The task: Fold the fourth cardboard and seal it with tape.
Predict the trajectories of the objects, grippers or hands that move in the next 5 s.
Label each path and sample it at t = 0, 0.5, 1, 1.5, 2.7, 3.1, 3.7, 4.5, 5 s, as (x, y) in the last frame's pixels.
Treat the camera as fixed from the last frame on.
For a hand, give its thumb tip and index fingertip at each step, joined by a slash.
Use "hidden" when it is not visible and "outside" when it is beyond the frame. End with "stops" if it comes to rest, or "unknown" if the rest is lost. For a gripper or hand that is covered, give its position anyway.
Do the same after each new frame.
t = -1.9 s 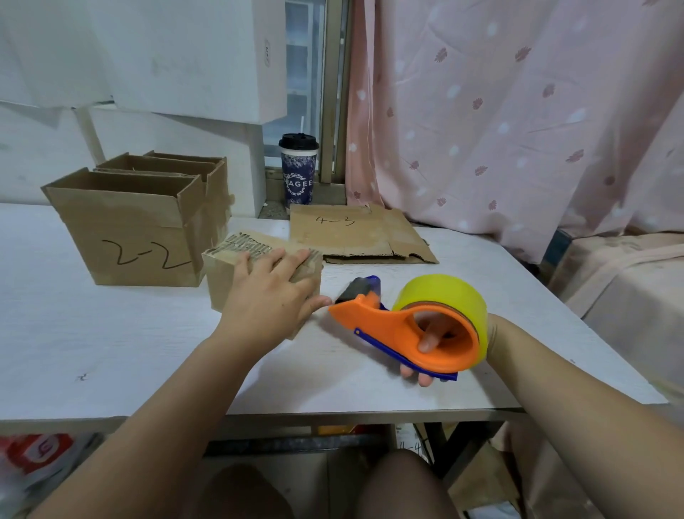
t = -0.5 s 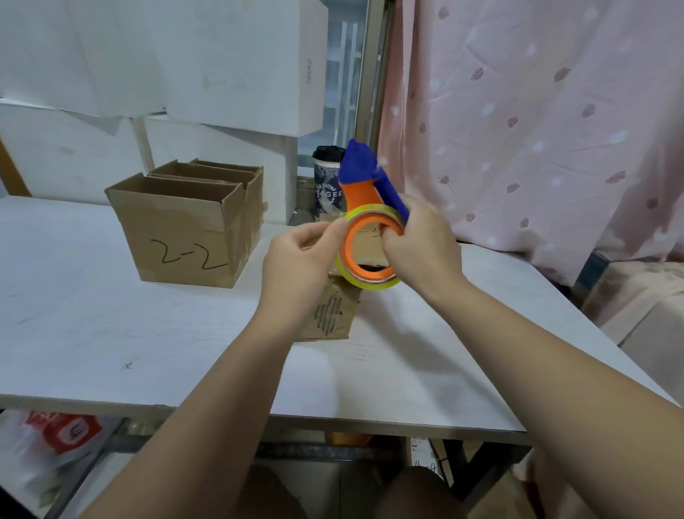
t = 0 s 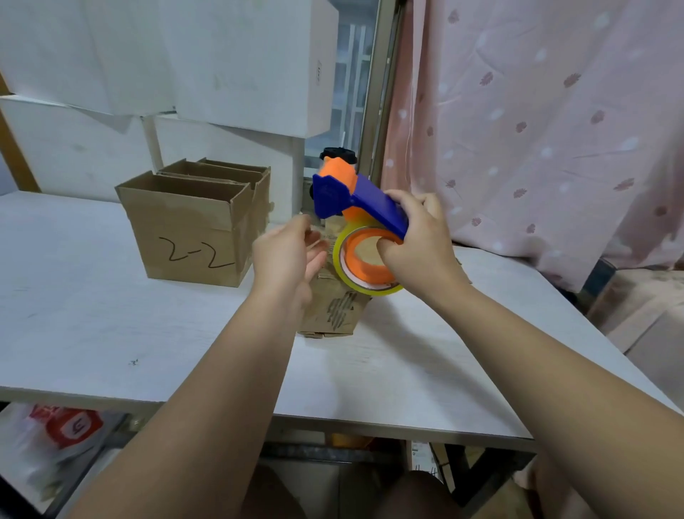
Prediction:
small printed cardboard box: (333, 296) (333, 296) (333, 296) (333, 296) (333, 296) (331, 292) (331, 286) stops
orange and blue tape dispenser with yellow tape: (362, 227) (363, 222) (365, 219) (369, 220) (363, 222) (361, 223) (390, 240) (400, 269) (397, 272)
left hand: (309, 223)/(309, 222) (296, 254)/(298, 259) (290, 277)/(301, 279) (292, 277)/(309, 290) (345, 286)/(314, 247) (317, 292)/(315, 271) (314, 300)/(313, 273) (312, 301)/(312, 275) (338, 311)/(346, 275)
right hand: (378, 241)/(381, 192) (374, 241)/(374, 200) (367, 239)/(375, 212) (369, 252)/(371, 217) (365, 250)/(373, 227) (370, 259)/(366, 230) (418, 244)/(399, 218) (413, 298)/(388, 264) (405, 292)/(402, 269)

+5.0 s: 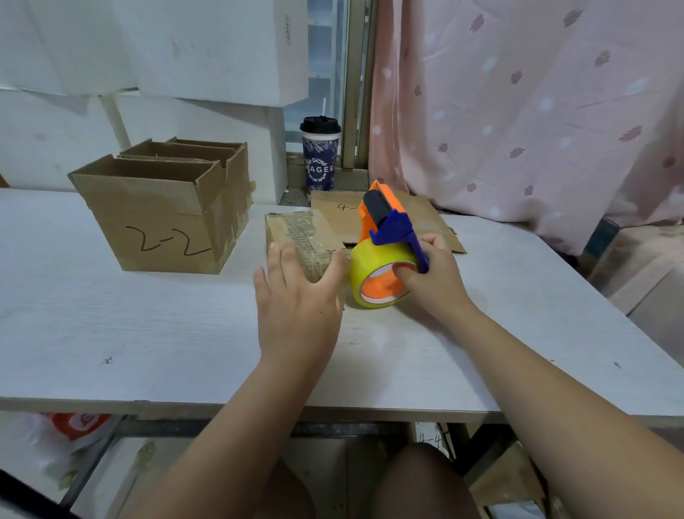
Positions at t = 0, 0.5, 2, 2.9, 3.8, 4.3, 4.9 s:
small printed cardboard box: (306, 263) (306, 263) (305, 263) (302, 262) (305, 256) (311, 251) (312, 250)
orange and blue tape dispenser with yellow tape: (385, 247) (373, 257) (435, 259) (412, 286) (408, 260) (405, 250) (417, 300)
left hand: (322, 293)/(328, 254) (330, 270)/(331, 260) (319, 259)/(315, 249) (334, 283)/(330, 239) (326, 272)/(345, 239) (332, 281)/(344, 252) (355, 302)/(358, 227)
right hand: (394, 267)/(390, 243) (389, 277)/(391, 234) (456, 266)/(438, 212) (431, 270)/(381, 235) (401, 236)/(358, 242) (401, 229)/(384, 240) (434, 293)/(410, 298)

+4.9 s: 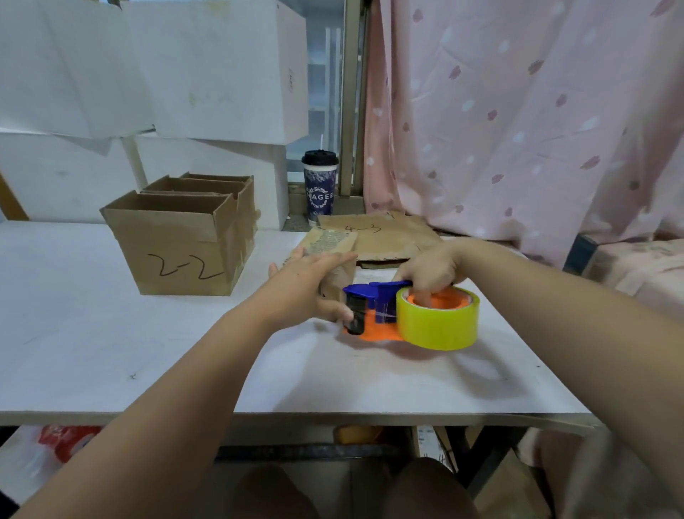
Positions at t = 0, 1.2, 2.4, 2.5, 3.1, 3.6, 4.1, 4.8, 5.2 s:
small printed cardboard box: (318, 272) (326, 271) (339, 273) (337, 273) (335, 278) stops
orange and blue tape dispenser with yellow tape: (414, 315) (442, 300) (434, 295) (435, 295) (437, 290) stops
left hand: (358, 317)/(358, 250) (325, 253)/(330, 250) (384, 283)/(356, 233) (377, 305)/(355, 242) (295, 297)/(316, 262) (304, 285)/(319, 272) (311, 286)/(319, 267) (331, 284)/(336, 268) (319, 276)/(335, 265)
right hand: (429, 308)/(407, 313) (433, 305)/(417, 304) (442, 291)/(433, 277) (435, 283)/(427, 257) (374, 275)/(357, 264) (366, 283)/(358, 268) (360, 287)/(361, 278) (348, 283)/(345, 263) (355, 283)/(349, 263)

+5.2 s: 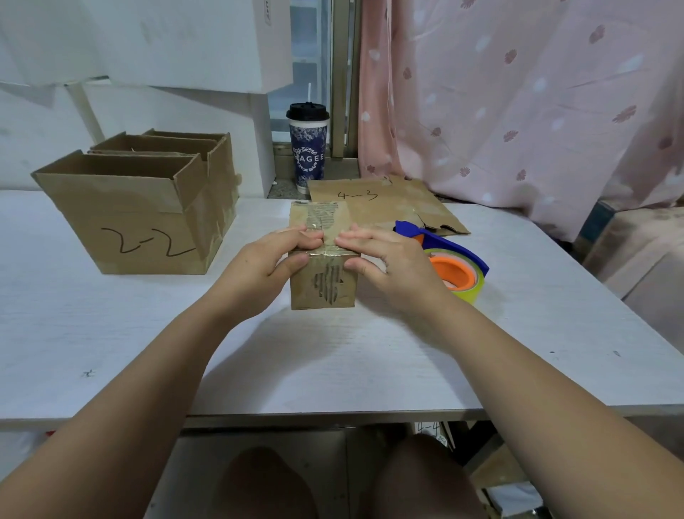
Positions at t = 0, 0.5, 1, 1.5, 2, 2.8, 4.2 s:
small printed cardboard box: (323, 257) (322, 257) (294, 281) (303, 282) (326, 276) (318, 272) (318, 272)
orange and blue tape dispenser with yellow tape: (445, 266) (445, 266) (445, 266) (438, 273) (435, 254) (377, 182) (288, 199)
left hand: (304, 253)/(323, 240) (316, 254)/(323, 247) (268, 238)/(281, 234) (342, 295)/(323, 251) (351, 282)/(345, 231) (298, 192)/(311, 198) (256, 239)/(217, 231)
right hand: (347, 260)/(340, 237) (351, 257)/(337, 240) (313, 284)/(315, 256) (435, 252)/(425, 227) (432, 268)/(434, 260) (380, 198)/(380, 183) (319, 212)/(325, 160)

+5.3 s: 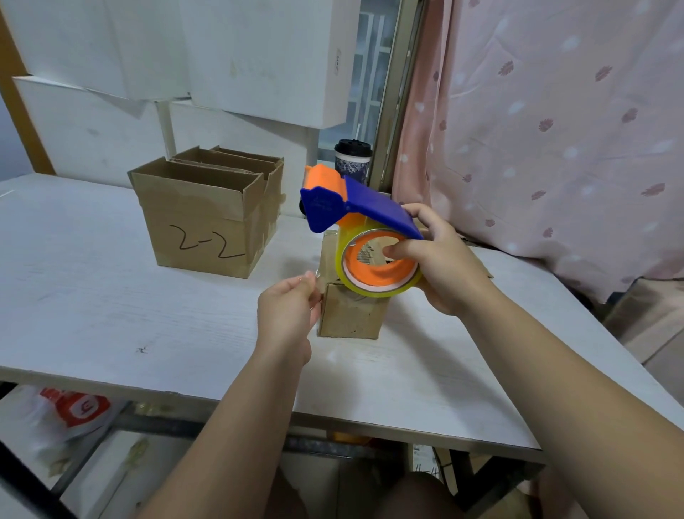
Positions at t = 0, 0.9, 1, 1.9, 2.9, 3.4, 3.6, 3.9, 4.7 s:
orange and blue tape dispenser with yellow tape: (364, 232) (359, 237) (359, 235) (373, 227) (413, 239) (430, 262) (430, 272) (429, 282) (420, 292)
left hand: (310, 273)/(316, 274) (315, 273)/(319, 277) (315, 275)/(304, 276) (347, 294)/(333, 266) (334, 281)/(333, 279) (337, 287)/(336, 280) (335, 287)/(335, 280) (335, 285)/(334, 280) (384, 306)/(374, 269)
right hand: (379, 255)/(385, 213) (377, 257)/(384, 205) (378, 256)/(384, 206) (379, 248)/(393, 226) (434, 257)/(431, 214) (465, 282)/(445, 239) (456, 295)/(439, 255) (435, 314)/(427, 274) (427, 308)/(434, 255)

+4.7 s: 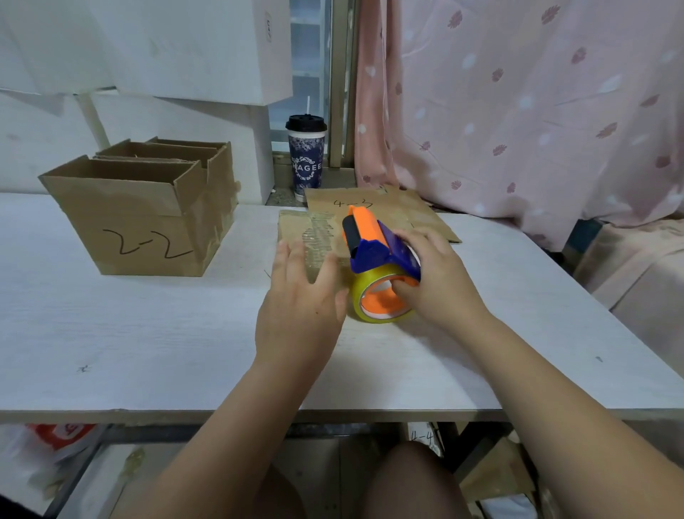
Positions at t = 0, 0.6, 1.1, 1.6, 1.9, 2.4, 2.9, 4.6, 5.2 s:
orange and blue tape dispenser with yellow tape: (381, 266) (404, 244) (418, 252) (429, 281) (427, 276) (415, 258) (413, 251) (434, 294) (421, 277)
left hand: (341, 286)/(327, 250) (328, 283)/(316, 268) (325, 281)/(314, 274) (317, 271)/(305, 265) (339, 283)/(312, 255) (351, 290)/(327, 264) (336, 296)/(328, 263) (334, 258)/(330, 274) (322, 273)/(328, 227)
right hand: (389, 282)/(391, 227) (407, 257)/(417, 219) (445, 259)/(416, 206) (457, 273)/(410, 218) (447, 266)/(395, 225) (408, 224)/(352, 219) (399, 221)/(341, 232) (434, 285)/(420, 284) (431, 270)/(423, 263)

